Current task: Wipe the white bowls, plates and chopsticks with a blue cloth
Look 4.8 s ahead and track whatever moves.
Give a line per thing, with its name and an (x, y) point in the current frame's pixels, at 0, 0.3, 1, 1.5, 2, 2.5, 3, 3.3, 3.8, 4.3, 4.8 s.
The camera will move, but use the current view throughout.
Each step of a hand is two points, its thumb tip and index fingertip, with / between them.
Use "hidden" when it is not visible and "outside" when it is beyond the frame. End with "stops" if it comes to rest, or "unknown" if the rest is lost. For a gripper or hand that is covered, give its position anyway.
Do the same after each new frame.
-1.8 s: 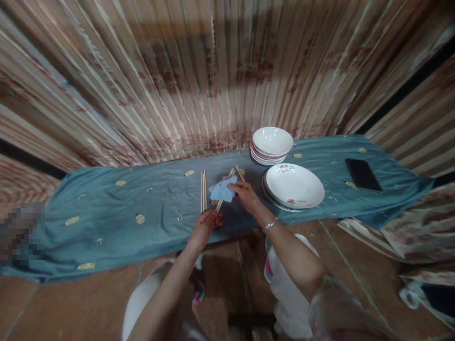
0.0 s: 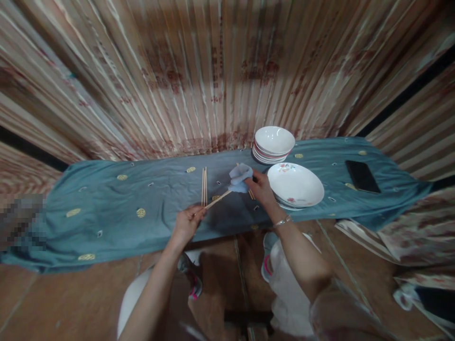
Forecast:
light blue cloth: (241, 182) (245, 181) (245, 223) (236, 216) (237, 211) (236, 210) (247, 214) stops
pair of wooden chopsticks: (218, 199) (218, 197) (221, 208) (224, 190) (234, 182) (238, 180) (241, 179) (243, 178) (248, 177) (250, 176) (252, 178)
left hand: (206, 210)/(207, 216) (202, 208)/(204, 210) (211, 210)/(214, 214) (212, 191)/(200, 176) (236, 189)/(231, 189) (236, 185)/(235, 188) (239, 178)/(237, 182) (238, 177)/(238, 180) (242, 180)/(241, 177) (245, 180)/(245, 178) (247, 181)/(246, 180)

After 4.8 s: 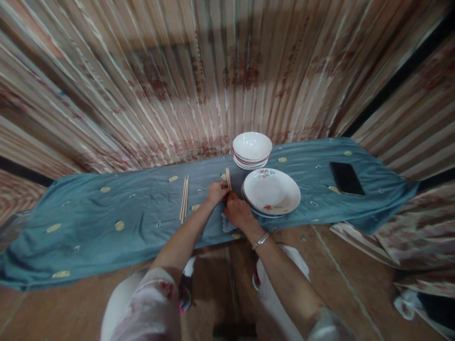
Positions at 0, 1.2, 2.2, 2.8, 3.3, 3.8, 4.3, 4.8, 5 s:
light blue cloth: (228, 224) (202, 216) (201, 215) (197, 204) (204, 198) (203, 201) (185, 199) (187, 204) (193, 197)
pair of wooden chopsticks: (229, 187) (217, 191) stops
pair of wooden chopsticks: (186, 199) (186, 199) (186, 198) (196, 197) (195, 199) (176, 185) (186, 185) (194, 191) (197, 193)
pair of wooden chopsticks: (230, 186) (220, 189) stops
left hand: (230, 189)/(230, 187) (183, 217)/(184, 215) (190, 212)/(188, 213) (187, 214)/(188, 213) (184, 210)/(187, 211) (179, 202)/(184, 205) (187, 204)/(187, 212) unknown
right hand: (229, 206)/(229, 201) (201, 205)/(202, 202) (200, 203)/(201, 200) (205, 206)/(200, 198) (209, 195)/(210, 197) (203, 193)/(209, 200) (193, 199)/(195, 198) (189, 202)/(195, 202) (194, 196)/(202, 197)

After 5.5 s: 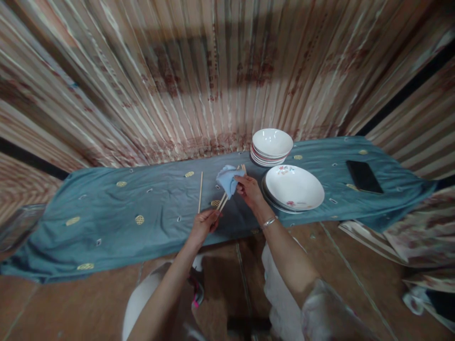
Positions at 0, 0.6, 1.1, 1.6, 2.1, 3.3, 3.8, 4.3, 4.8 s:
light blue cloth: (228, 179) (226, 177) (208, 196) (219, 187) (224, 180) (229, 177) (215, 189) (205, 198) (218, 188)
pair of wooden chopsticks: (226, 193) (221, 194) (213, 188) (220, 192) (219, 198) (222, 198) (218, 192) (214, 189) (221, 191)
left hand: (221, 210)/(222, 217) (214, 208)/(216, 216) (212, 205)/(212, 215) (214, 210)/(215, 219) (212, 213)/(214, 222) (215, 215)/(217, 223) (213, 211)/(216, 219) (211, 209)/(212, 215) (215, 212)/(216, 215)
right hand: (233, 177)/(239, 180) (231, 175)/(237, 179) (210, 196)/(215, 197) (221, 186)/(228, 188) (229, 178)/(234, 181) (233, 174)/(239, 178) (219, 186)/(225, 190) (209, 198)/(214, 201) (220, 187)/(226, 189)

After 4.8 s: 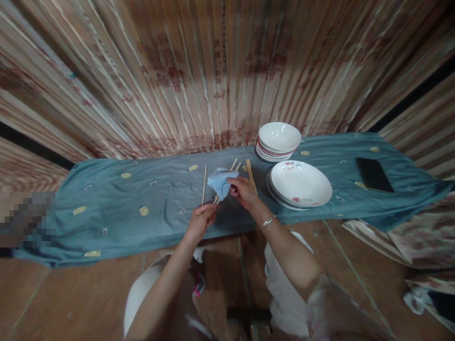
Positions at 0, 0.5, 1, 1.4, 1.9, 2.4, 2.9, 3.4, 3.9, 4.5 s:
light blue cloth: (222, 182) (232, 172) (225, 176) (214, 187) (212, 190) (228, 176) (223, 179) (210, 193) (211, 196) (228, 199)
pair of wooden chopsticks: (225, 185) (226, 190) (224, 189) (220, 184) (219, 183) (223, 194) (222, 192) (219, 183) stops
left hand: (218, 205)/(219, 209) (218, 209)/(218, 213) (217, 207)/(218, 213) (215, 203)/(217, 211) (215, 203)/(217, 212) (218, 208)/(221, 217) (217, 207)/(219, 216) (215, 204)/(216, 211) (218, 204)/(218, 212) (200, 197)/(202, 189)
right hand: (225, 180)/(231, 182) (238, 170)/(243, 173) (231, 174)/(236, 178) (219, 185)/(223, 188) (217, 188)/(222, 191) (233, 174)/(238, 177) (229, 177)/(233, 180) (214, 193)/(216, 194) (213, 196)/(214, 197) (228, 195)/(227, 196)

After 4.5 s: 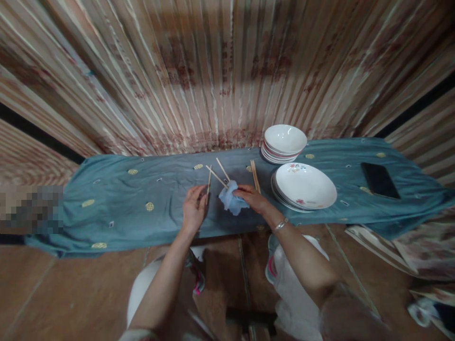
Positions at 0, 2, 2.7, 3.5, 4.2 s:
light blue cloth: (232, 198) hidden (217, 193) stops
pair of wooden chopsticks: (223, 182) (215, 181) (221, 186) (233, 195) (224, 189)
left hand: (205, 195)/(207, 187) (217, 198)/(220, 202) (224, 202)/(220, 208) (231, 210)/(233, 215) (224, 203)/(224, 211)

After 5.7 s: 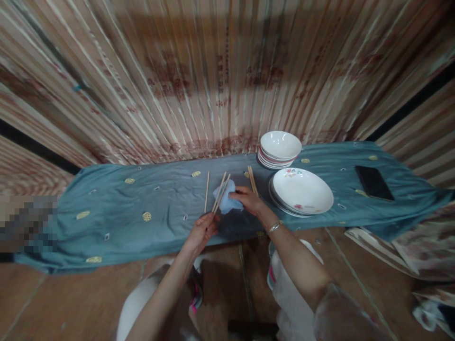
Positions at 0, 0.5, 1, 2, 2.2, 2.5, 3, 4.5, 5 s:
light blue cloth: (227, 196) (222, 199) (230, 192) (236, 186) (230, 198) (219, 206) (236, 187) (230, 219) (234, 230)
pair of wooden chopsticks: (219, 196) (218, 194) (214, 197) (214, 196) (214, 194) (222, 193) (234, 205) (227, 208) (227, 206)
left hand: (216, 213)/(218, 220) (218, 212)/(222, 215) (214, 209)/(219, 211) (215, 212)/(214, 210) (217, 211)/(216, 210) (223, 215)/(220, 218) (232, 222)/(234, 224) (228, 196)/(227, 196) (227, 191)/(226, 193)
right hand: (227, 196)/(227, 195) (219, 199)/(221, 200) (233, 197)/(226, 190) (238, 191)/(235, 191) (231, 197)/(233, 203) (220, 206)/(221, 207) (237, 185)/(236, 184) (229, 215)/(230, 218) (232, 226)/(233, 228)

